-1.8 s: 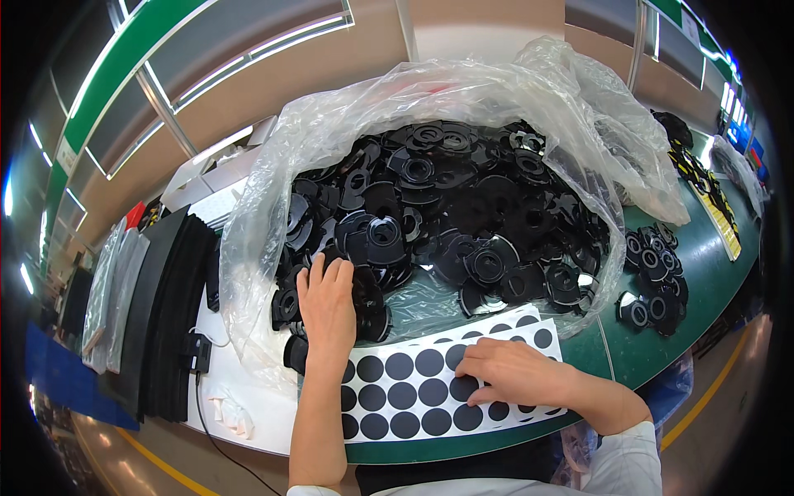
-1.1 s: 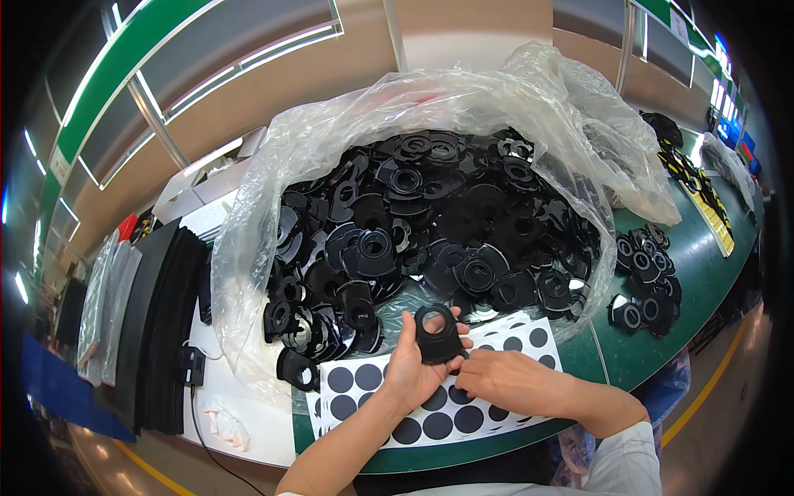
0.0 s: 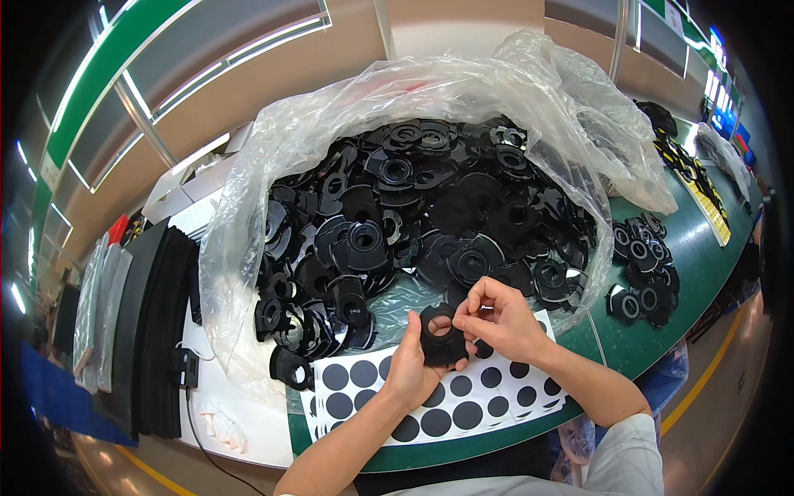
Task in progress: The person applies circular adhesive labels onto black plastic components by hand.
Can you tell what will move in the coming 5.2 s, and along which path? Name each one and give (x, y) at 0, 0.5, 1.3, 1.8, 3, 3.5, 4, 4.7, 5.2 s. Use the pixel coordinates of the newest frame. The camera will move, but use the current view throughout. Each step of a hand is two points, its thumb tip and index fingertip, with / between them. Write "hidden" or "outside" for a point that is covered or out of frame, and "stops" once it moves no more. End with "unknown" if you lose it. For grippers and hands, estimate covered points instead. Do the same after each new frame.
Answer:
black plastic component: (442, 337) (441, 337) (447, 337) (456, 344) hidden hidden hidden hidden hidden
black plastic component: (349, 303) (349, 303) (349, 303) (349, 303) (347, 298) (393, 296) (425, 327) (442, 331) (441, 331)
left hand: (406, 312)/(453, 321) (439, 325)/(453, 326) (450, 330)/(457, 318) (416, 316)/(468, 314) (372, 321)/(357, 320) (394, 307)/(408, 326) (389, 308)/(429, 310) (402, 307)/(456, 314) unknown
right hand: (460, 317)/(472, 314) (459, 320)/(473, 315) (467, 317)/(458, 308) (461, 319)/(475, 315) (598, 222)/(603, 213) (466, 365)/(475, 336) (467, 369)/(472, 356) (457, 315)/(468, 306) (458, 312)/(474, 306)

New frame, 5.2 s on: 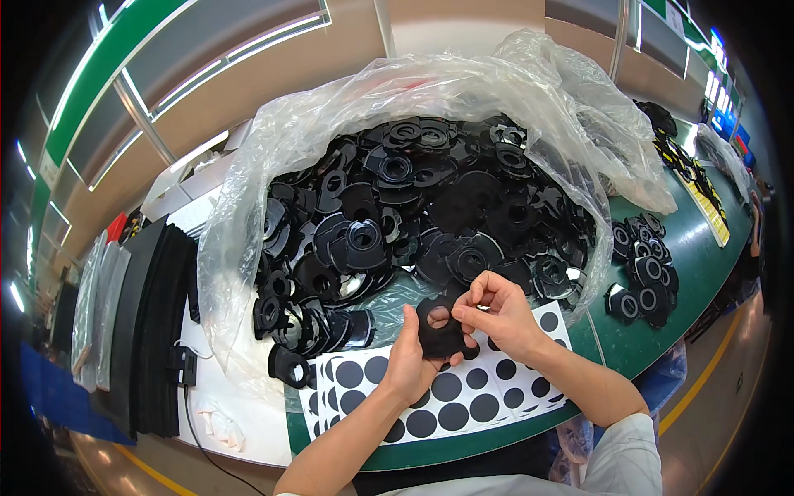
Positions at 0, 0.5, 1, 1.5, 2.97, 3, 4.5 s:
black plastic component: (363, 244) (363, 244) (363, 244) (363, 244) (363, 244) (363, 244) (356, 259)
right hand: (457, 310)/(473, 304) (455, 310)/(476, 304) (454, 311)/(476, 305) (454, 315)/(476, 309) (459, 332)/(477, 317) (462, 335)/(476, 318) (461, 398)/(453, 370)

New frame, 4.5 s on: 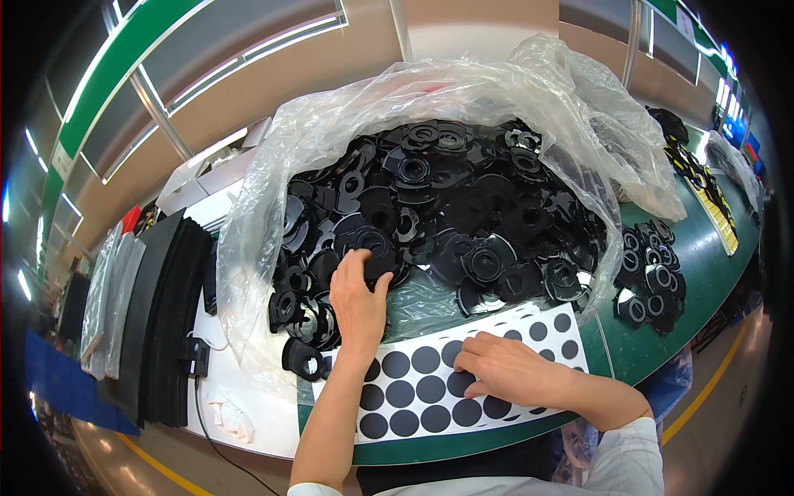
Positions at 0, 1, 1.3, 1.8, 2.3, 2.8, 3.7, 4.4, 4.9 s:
black plastic component: (373, 257) (459, 328) (458, 328) (457, 328) (457, 329) (456, 330) (462, 330) (471, 337) (582, 252)
left hand: (386, 276)/(372, 260) (421, 301)/(474, 305) (421, 300)/(469, 312) (420, 300)/(473, 310) (415, 298)/(471, 310) (453, 322)/(462, 314) (464, 328)/(468, 303) (423, 299)/(480, 302) (450, 298)/(454, 277)
right hand: (471, 395)/(465, 368) (487, 312)/(503, 303) (475, 312)/(486, 306) (474, 310)/(485, 306) (472, 311)/(486, 307) (471, 312)/(487, 308) (482, 313)/(470, 304) (477, 333)/(497, 319) (591, 229)/(591, 222)

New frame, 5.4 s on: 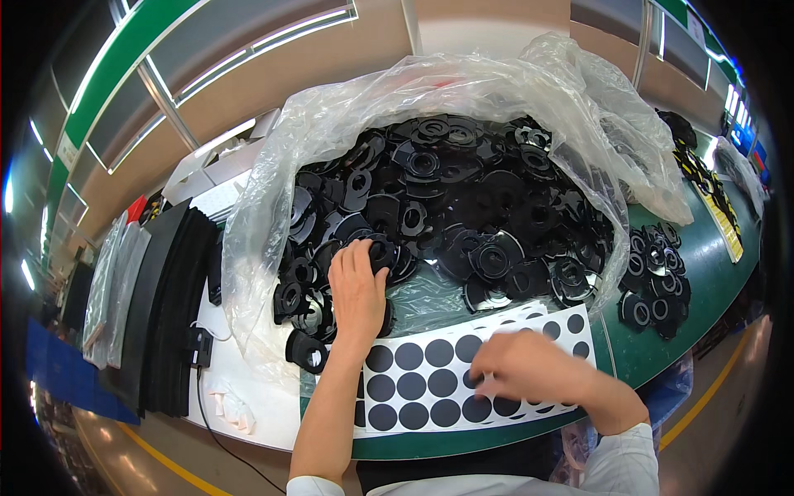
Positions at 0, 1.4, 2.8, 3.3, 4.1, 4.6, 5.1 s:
black plastic component: (377, 254) (465, 322) (462, 323) (464, 323) (479, 335) (570, 244) hidden
left hand: (383, 271)/(369, 242) (428, 297)/(471, 311) (458, 315)/(467, 309) (460, 313)/(467, 298) (429, 309)/(486, 304) (452, 296)/(446, 271) (376, 276)/(354, 253)
right hand: (485, 394)/(481, 379) (479, 307)/(490, 303) (479, 315)/(485, 311) (486, 306)/(479, 290) (487, 324)/(509, 311) (590, 224)/(589, 222) (483, 339)/(482, 327)

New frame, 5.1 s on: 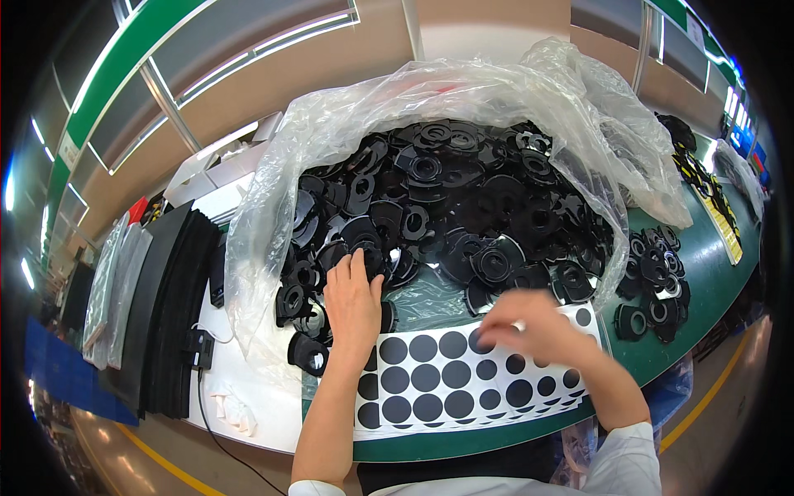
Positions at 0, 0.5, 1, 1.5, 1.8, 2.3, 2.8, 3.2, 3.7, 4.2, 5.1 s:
black plastic component: (365, 259) (341, 260) (439, 312) (450, 314) (458, 322) (457, 322) (456, 322) (455, 322) (461, 321) (474, 335) (607, 250)
left hand: (380, 278)/(359, 255) (365, 262)/(346, 267) (401, 291)/(449, 290) (412, 291)/(461, 291) (420, 294)/(464, 312) (420, 294)/(461, 310) (422, 294)/(460, 311) (453, 315)/(461, 309) (463, 316)/(465, 303) (452, 307)/(481, 298) (410, 274)/(410, 256)
right hand: (486, 341)/(485, 330) (469, 386)/(470, 364) (471, 394)/(473, 370) (484, 399)/(484, 390) (476, 310)/(488, 303) (473, 306)/(488, 303) (472, 309)/(487, 305) (475, 312)/(483, 309) (484, 305)/(486, 281) (482, 309)/(488, 307) (627, 230)/(628, 227)

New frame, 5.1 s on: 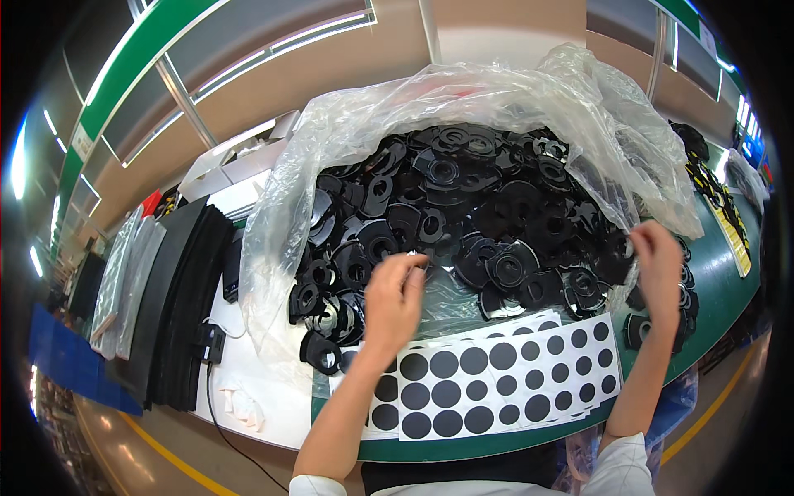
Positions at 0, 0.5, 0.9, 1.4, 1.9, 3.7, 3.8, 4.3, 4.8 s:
black plastic component: (378, 243) (379, 261) (445, 304) (461, 315) (473, 327) (477, 329) (478, 331) (490, 337) (537, 287)
left hand: (421, 277)/(421, 259) (386, 277)/(377, 274) (468, 316)/(459, 300) (420, 293)/(463, 304) (436, 299)/(476, 318) (476, 321)/(481, 307) (479, 323)/(481, 300) (438, 309)/(486, 298) (460, 296)/(482, 283)
right hand: (637, 239)/(637, 236) (505, 363)/(516, 346) (499, 363)/(505, 344) (508, 376)/(499, 368) (489, 313)/(498, 305) (494, 314)/(485, 299) (496, 312)/(480, 303) (482, 320)/(510, 314) (554, 260)/(550, 255)

